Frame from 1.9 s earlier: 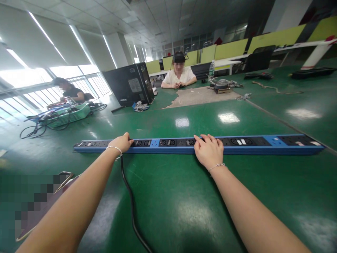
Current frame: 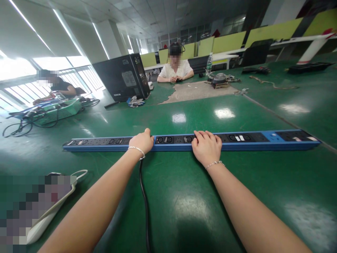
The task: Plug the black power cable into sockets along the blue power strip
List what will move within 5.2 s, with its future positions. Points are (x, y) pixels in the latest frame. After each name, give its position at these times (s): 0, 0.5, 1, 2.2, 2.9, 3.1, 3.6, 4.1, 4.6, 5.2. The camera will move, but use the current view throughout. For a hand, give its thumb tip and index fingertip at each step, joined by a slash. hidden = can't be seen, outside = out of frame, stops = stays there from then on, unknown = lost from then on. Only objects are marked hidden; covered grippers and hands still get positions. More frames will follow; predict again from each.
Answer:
black power cable with plug: (144, 191) (149, 190) (168, 192) (172, 191) (174, 194) (173, 193) (173, 190) (173, 187) (212, 189) (236, 199)
left hand: (153, 136)/(148, 136) (152, 125)/(147, 126) (180, 132)/(176, 131) (182, 135)/(178, 133) (181, 135)/(176, 134) (181, 135)/(175, 134) (182, 136)/(175, 136) (170, 138)/(171, 139) (172, 146)/(170, 135) (173, 146)/(170, 135)
right hand: (196, 138)/(194, 132) (196, 138)/(195, 132) (196, 138)/(195, 132) (208, 138)/(204, 131) (228, 138)/(223, 132) (228, 138)/(223, 131) (229, 138)/(225, 130) (175, 137)/(178, 134) (209, 120)/(209, 119) (221, 135)/(223, 135)

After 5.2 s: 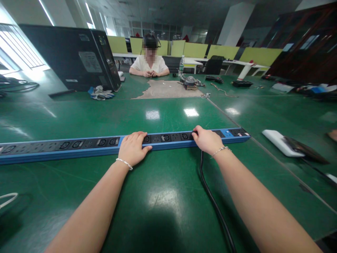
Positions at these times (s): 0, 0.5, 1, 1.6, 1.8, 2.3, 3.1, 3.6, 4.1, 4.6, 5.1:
black power cable with plug: (205, 187) (209, 188) (245, 185) (239, 187) (238, 186) (254, 181) (250, 187) (248, 184) (247, 185) (242, 187) (231, 184)
right hand: (194, 134)/(195, 133) (201, 126)/(202, 123) (224, 128)/(225, 128) (221, 132)/(223, 132) (221, 132)/(224, 131) (243, 116)/(243, 116) (229, 131)/(231, 132) (231, 130)/(232, 130) (228, 129)/(227, 130) (221, 131)/(222, 132) (213, 126)/(211, 127)

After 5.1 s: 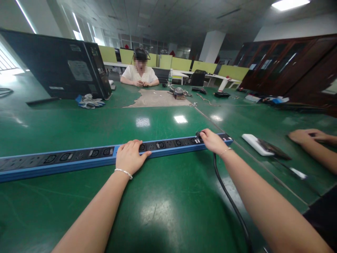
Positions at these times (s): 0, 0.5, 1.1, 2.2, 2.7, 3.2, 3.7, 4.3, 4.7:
black power cable with plug: (222, 186) (207, 191) (206, 193) (172, 194) (166, 194) (166, 190) (110, 208) (116, 207) (121, 210)
right hand: (202, 133)/(201, 134) (189, 139)/(190, 140) (187, 140)/(190, 141) (152, 141)/(154, 141) (156, 140)/(157, 143) (163, 146)/(161, 139) stops

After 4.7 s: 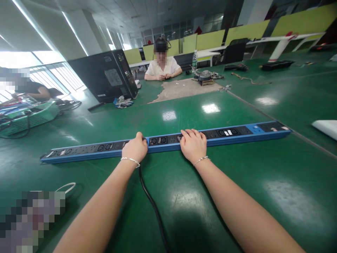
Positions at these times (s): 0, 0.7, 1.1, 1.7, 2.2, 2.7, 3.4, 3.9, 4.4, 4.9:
black power cable with plug: (147, 193) (118, 192) (120, 192) (126, 195) (139, 191) (142, 193) (148, 189) (171, 189) (175, 195) (176, 190)
left hand: (145, 140)/(142, 141) (114, 142)/(110, 142) (116, 144)/(114, 143) (113, 141)/(110, 141) (141, 139)/(139, 139) (146, 139)/(143, 139) (140, 132)/(136, 132) (171, 135)/(170, 135) (174, 136)/(171, 134) (165, 140)/(163, 136)
right hand: (183, 137)/(181, 132) (184, 137)/(181, 132) (184, 138)/(181, 132) (184, 137)/(181, 132) (184, 137)/(181, 132) (183, 137)/(181, 132) (185, 138)/(185, 131) (187, 137)/(185, 131) (188, 138)/(186, 131) (169, 139)/(173, 137)

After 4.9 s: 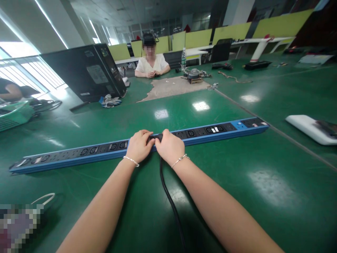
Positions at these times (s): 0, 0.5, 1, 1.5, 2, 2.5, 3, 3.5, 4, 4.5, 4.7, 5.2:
black power cable with plug: (166, 190) (166, 183) (230, 184) (224, 187) (226, 189) (262, 187) (263, 188) (260, 185) (279, 183) (268, 184) (272, 182) (264, 182)
left hand: (154, 139)/(153, 135) (157, 145)/(153, 135) stops
right hand: (158, 139)/(162, 136) (159, 126)/(164, 123) (206, 125)/(209, 125) (201, 129)/(208, 129) (202, 127)/(208, 127) (233, 120)/(237, 122) (232, 123)/(237, 125) (232, 122)/(238, 123) (245, 120)/(250, 121) (240, 122)/(246, 124) (239, 124)/(245, 124) (236, 121)/(239, 122)

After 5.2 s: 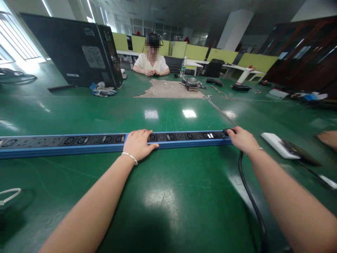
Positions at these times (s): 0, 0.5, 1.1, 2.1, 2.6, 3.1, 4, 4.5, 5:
black power cable with plug: (245, 184) (242, 185) (228, 187) (216, 188) (187, 184) (182, 188) (186, 186) (178, 188) (178, 188)
left hand: (158, 144)/(152, 132) (158, 144)/(152, 131) (158, 144)/(152, 132) (158, 142)/(151, 131) (157, 143)/(151, 132) (157, 143)/(151, 132) (158, 143)/(151, 132) (156, 141)/(151, 133) (167, 133)/(164, 133)
right hand: (229, 129)/(230, 132) (224, 132)/(227, 134) (211, 128)/(211, 132) (200, 132)/(203, 132) (167, 130)/(168, 131) (163, 131)/(166, 131) (164, 129)/(167, 131) (160, 133)/(163, 132) (175, 134)/(174, 130)

